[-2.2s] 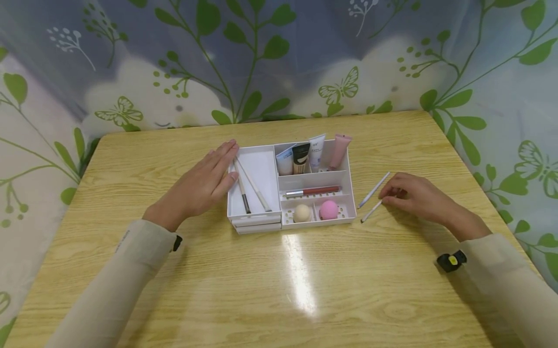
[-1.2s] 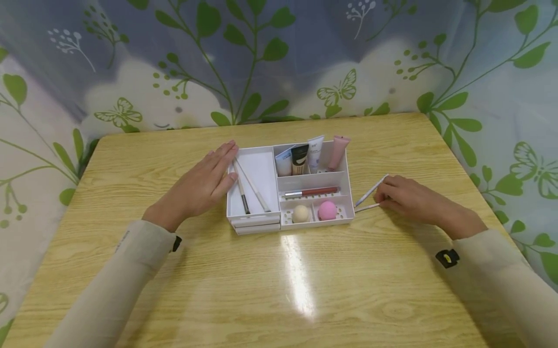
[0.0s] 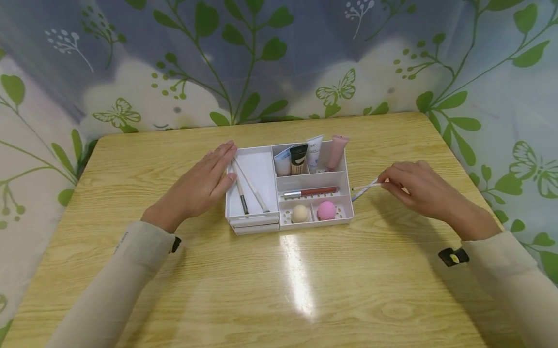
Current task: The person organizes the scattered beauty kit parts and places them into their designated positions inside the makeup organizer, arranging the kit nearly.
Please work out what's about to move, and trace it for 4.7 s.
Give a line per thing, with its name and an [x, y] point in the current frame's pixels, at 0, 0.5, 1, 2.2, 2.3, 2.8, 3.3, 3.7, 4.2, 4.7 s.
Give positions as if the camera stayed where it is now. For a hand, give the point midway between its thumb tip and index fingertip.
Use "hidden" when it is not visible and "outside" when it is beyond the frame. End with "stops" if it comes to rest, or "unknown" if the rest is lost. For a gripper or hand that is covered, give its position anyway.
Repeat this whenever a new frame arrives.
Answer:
thin white makeup brush: [379, 184] [380, 171] [377, 165] [322, 155] [317, 155] [296, 155] [282, 154] [268, 163] [261, 171] [258, 182]
right hand: [375, 186] [371, 179] [370, 163] [318, 158] [312, 158] [293, 157] [279, 152] [263, 159] [259, 164] [261, 172]

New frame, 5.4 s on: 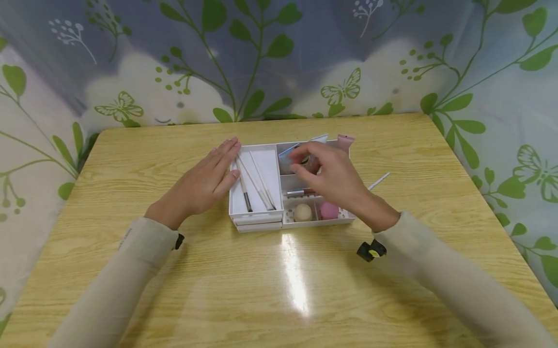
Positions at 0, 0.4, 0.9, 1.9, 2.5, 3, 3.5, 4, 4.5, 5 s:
pale blue and white cosmetic pencil: [373, 186] [373, 186] [373, 186] [373, 186] [373, 186] [376, 187] [377, 188] [380, 186] [381, 179] [385, 164]
right hand: [291, 164] [310, 156] [333, 149] [374, 147] [367, 170] [362, 179] [360, 183] [366, 179] [371, 178] [372, 161]

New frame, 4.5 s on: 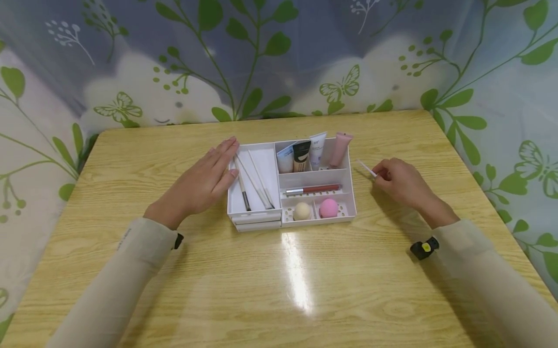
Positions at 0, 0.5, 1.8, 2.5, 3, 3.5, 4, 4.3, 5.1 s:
pale blue and white cosmetic pencil: [376, 177] [379, 162] [362, 151] [341, 148] [323, 152] [303, 158] [287, 153] [276, 153] [265, 161]
right hand: [370, 176] [372, 159] [354, 148] [335, 144] [316, 149] [297, 152] [283, 147] [272, 146] [261, 152]

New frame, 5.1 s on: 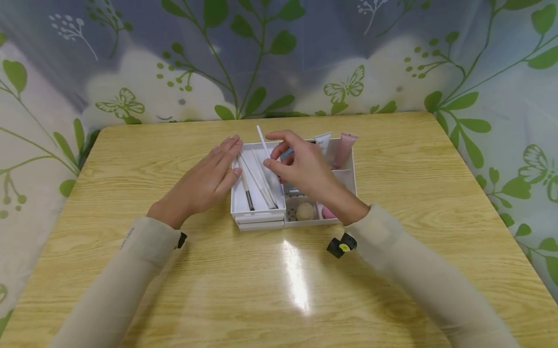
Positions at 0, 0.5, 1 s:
pale blue and white cosmetic pencil: [269, 160] [269, 176] [269, 176]
right hand: [266, 151] [269, 156] [274, 166]

